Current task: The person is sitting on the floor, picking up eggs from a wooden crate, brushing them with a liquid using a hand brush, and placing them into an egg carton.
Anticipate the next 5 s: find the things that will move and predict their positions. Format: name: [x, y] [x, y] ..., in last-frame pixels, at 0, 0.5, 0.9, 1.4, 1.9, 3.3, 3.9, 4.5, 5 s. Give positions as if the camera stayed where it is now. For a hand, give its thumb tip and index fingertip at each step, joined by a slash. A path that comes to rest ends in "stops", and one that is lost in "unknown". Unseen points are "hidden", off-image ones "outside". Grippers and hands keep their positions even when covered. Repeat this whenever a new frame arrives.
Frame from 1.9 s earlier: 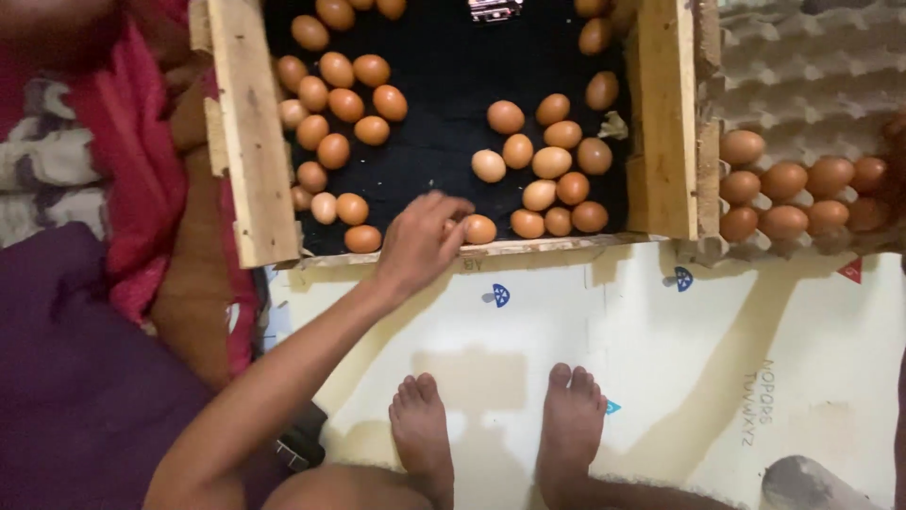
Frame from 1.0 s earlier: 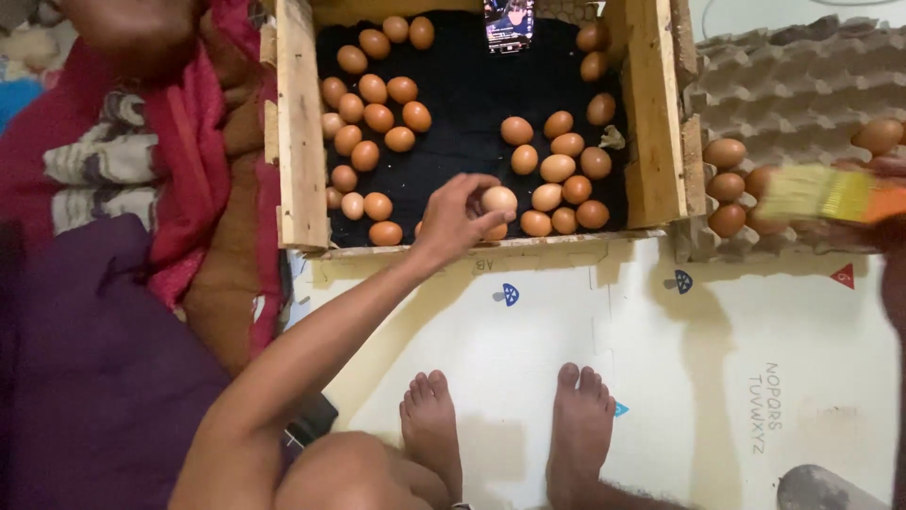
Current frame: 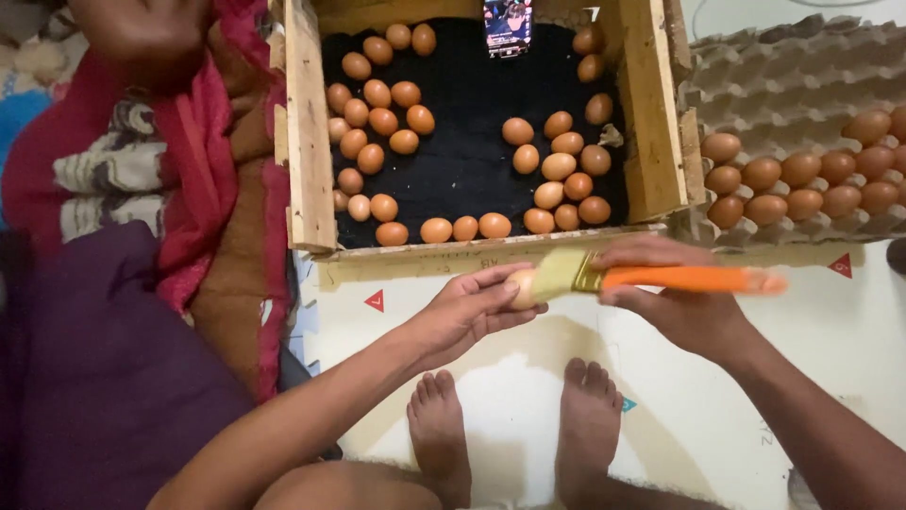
pale brown egg: [521, 289] [523, 286] [530, 291] [538, 296] [537, 298] [535, 294] [535, 300] [538, 306] [532, 301]
orange-handled paintbrush: [654, 278] [659, 290] [673, 285] [683, 277] [686, 286] [671, 307] [673, 296] [689, 289] [677, 299]
left hand: [513, 285]/[530, 265] [514, 284]/[535, 272] [519, 284]/[540, 288] [519, 294]/[543, 280] [526, 300]/[550, 281] [523, 289]/[548, 263] [528, 305]/[547, 278] [530, 303]/[550, 290] [528, 298]/[551, 281]
right hand: [596, 297]/[598, 267] [610, 316]/[595, 281] [617, 297]/[615, 263] [624, 287]/[624, 255] [626, 294]/[625, 259] [613, 314]/[613, 277] [614, 307]/[617, 262] [623, 291]/[625, 252] [615, 307]/[614, 268]

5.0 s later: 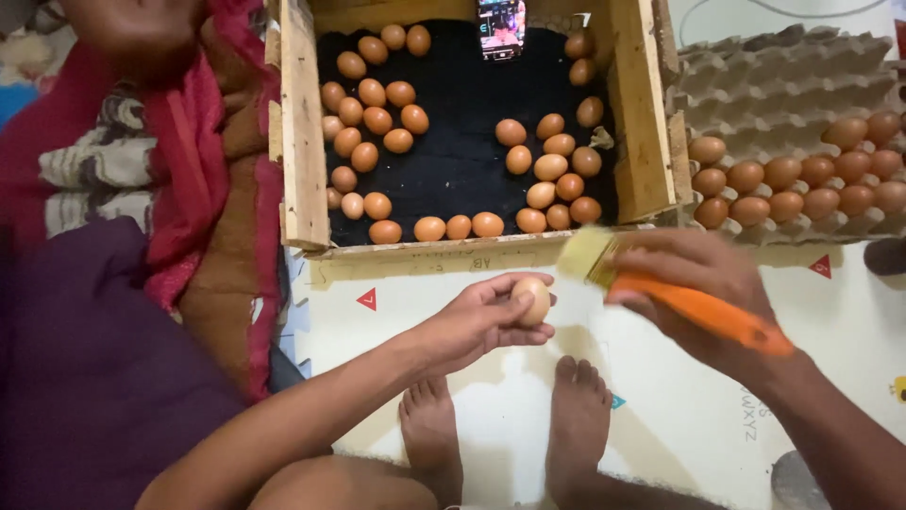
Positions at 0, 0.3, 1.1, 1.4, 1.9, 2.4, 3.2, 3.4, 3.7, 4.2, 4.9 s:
pale brown egg: [531, 300] [537, 307] [534, 305] [532, 299] [535, 297] [537, 295] [530, 301] [525, 302] [529, 297] [530, 301] [512, 305]
orange-handled paintbrush: [674, 297] [680, 294] [685, 281] [679, 283] [688, 286] [700, 290] [687, 298] [697, 302] [688, 315] [668, 299] [657, 316]
left hand: [526, 298]/[549, 282] [526, 303]/[545, 284] [534, 310]/[548, 287] [533, 309]/[551, 279] [527, 292]/[546, 278] [530, 301]/[545, 280] [511, 272]/[545, 307] [514, 267]/[537, 319] [517, 272]/[544, 301] [544, 317]/[544, 302] [537, 333]/[521, 315]
right hand: [613, 306]/[612, 267] [620, 297]/[626, 262] [628, 307]/[614, 280] [620, 295]/[618, 269] [625, 302]/[618, 276] [635, 310]/[622, 279] [624, 312]/[614, 277] [633, 325]/[606, 292] [617, 326]/[593, 289] [608, 323]/[594, 255] [600, 325]/[591, 311]

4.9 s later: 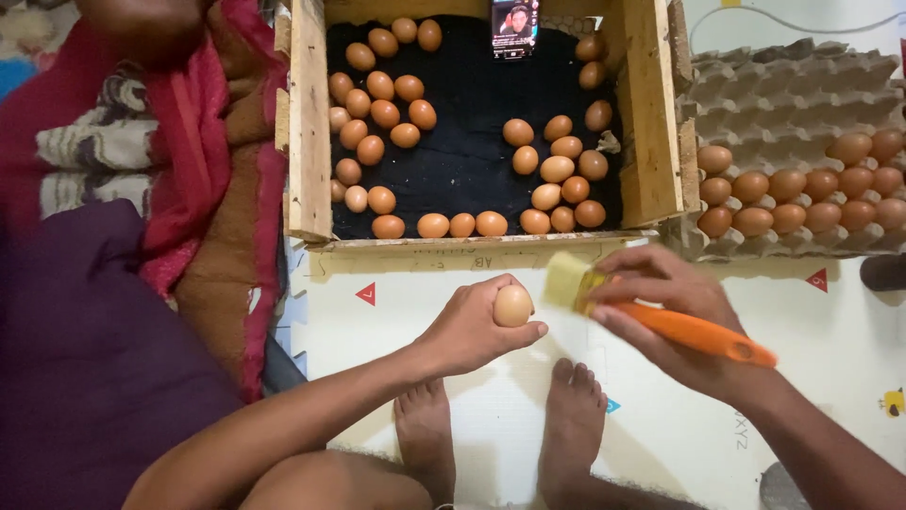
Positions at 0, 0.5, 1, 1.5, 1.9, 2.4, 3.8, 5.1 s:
pale brown egg: [512, 306] [518, 299] [521, 301] [521, 302] [519, 302] [526, 306] [540, 318] [537, 321]
orange-handled paintbrush: [658, 320] [665, 321] [671, 323] [673, 320] [670, 318] [689, 314] [690, 297] [686, 306]
left hand: [537, 335]/[521, 316] [532, 336]/[528, 295] [530, 340]/[530, 296] [538, 333]/[529, 296] [530, 340]/[529, 296] [548, 336]/[535, 305] [556, 349]/[548, 312] [541, 347]/[534, 310]
right hand: [602, 328]/[593, 313] [611, 347]/[594, 320] [614, 351]/[598, 327] [618, 337]/[602, 316] [614, 339]/[595, 320] [624, 331]/[613, 309] [631, 302]/[631, 275] [625, 320]/[611, 301]

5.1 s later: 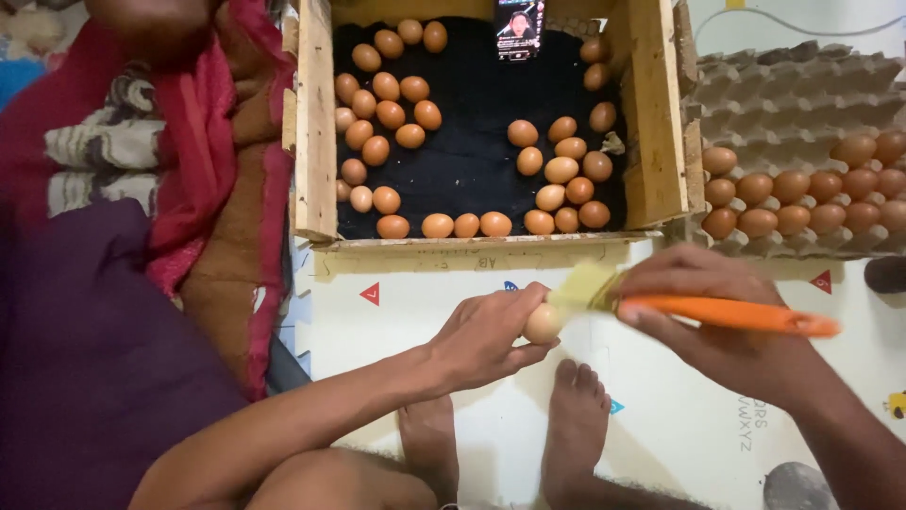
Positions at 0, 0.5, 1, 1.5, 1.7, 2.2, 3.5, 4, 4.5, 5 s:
pale brown egg: [541, 322] [539, 316] [542, 313] [536, 307] [539, 307] [533, 280] [536, 279] [538, 276] [544, 271] [540, 278]
orange-handled paintbrush: [691, 307] [684, 306] [703, 284] [679, 306] [703, 287] [692, 298] [691, 313] [675, 305] [715, 278] [715, 288]
left hand: [545, 347]/[539, 310] [550, 344]/[543, 306] [561, 343]/[548, 300] [560, 332]/[542, 299] [560, 333]/[543, 287] [539, 293]/[547, 260] [538, 288]/[551, 257] [540, 285]/[552, 257] [542, 284]/[556, 253] [546, 288]/[550, 259]
right hand: [630, 321]/[616, 301] [634, 325]/[613, 308] [663, 279]/[631, 268] [630, 320]/[606, 309] [648, 304]/[619, 267] [637, 315]/[612, 288] [630, 330]/[604, 318] [638, 314]/[608, 295] [668, 285]/[639, 229] [665, 300]/[628, 271]

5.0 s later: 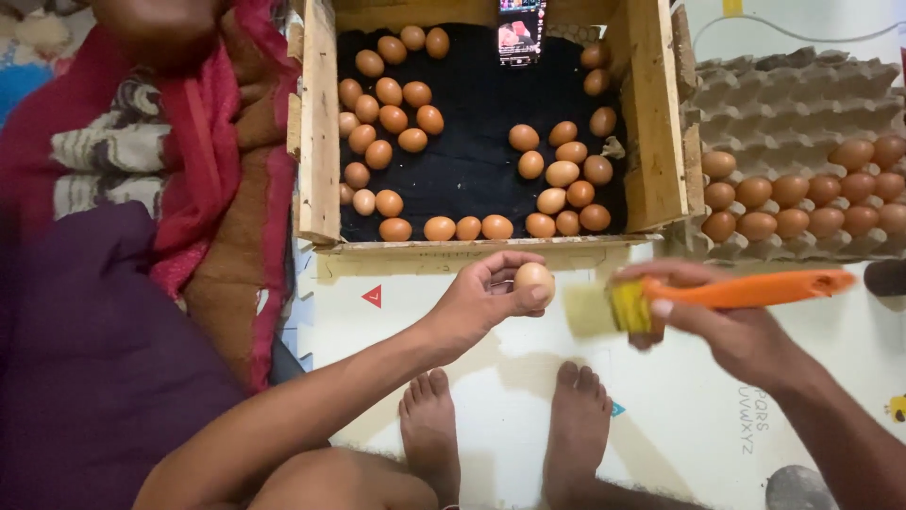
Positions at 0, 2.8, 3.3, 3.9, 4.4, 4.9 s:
pale brown egg: [534, 285] [495, 280] [506, 282] [518, 283] [526, 280] [539, 298]
orange-handled paintbrush: [708, 295] [596, 265] [619, 261] [625, 297] [661, 311] [684, 306]
left hand: [539, 295]/[543, 266] [531, 282]/[535, 276] [544, 284]/[545, 277] [538, 293]/[526, 259] [527, 272]/[539, 268] [533, 299]/[556, 281]
right hand: [658, 307]/[621, 278] [802, 235]/[799, 232] [613, 275]/[591, 247] [588, 287]/[562, 255] [607, 309]/[583, 296] [635, 313]/[602, 310]

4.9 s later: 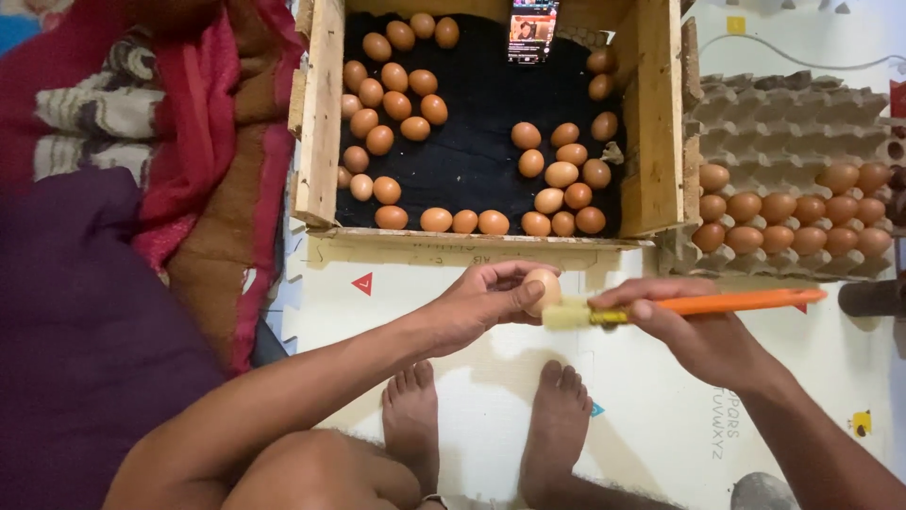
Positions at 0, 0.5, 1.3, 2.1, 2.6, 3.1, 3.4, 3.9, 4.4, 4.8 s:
orange-handled paintbrush: [681, 306] [690, 304] [689, 300] [690, 306] [699, 302] [699, 296] [686, 287] [691, 287] [692, 291] [687, 296]
left hand: [537, 289]/[557, 276] [540, 285]/[558, 278] [537, 282]/[547, 271] [544, 315]/[553, 276] [543, 310]/[551, 272] [543, 307]/[550, 277] [541, 310]/[549, 270] [543, 308]/[549, 275] [548, 318]/[562, 281] [544, 316]/[555, 281]
right hand: [633, 310]/[601, 306] [651, 293]/[610, 297] [642, 293]/[609, 285] [642, 301]/[611, 297] [651, 293]/[616, 289] [647, 296]/[616, 290] [643, 279]/[609, 285] [650, 278]/[612, 286] [642, 287]/[610, 287] [632, 290]/[622, 268]

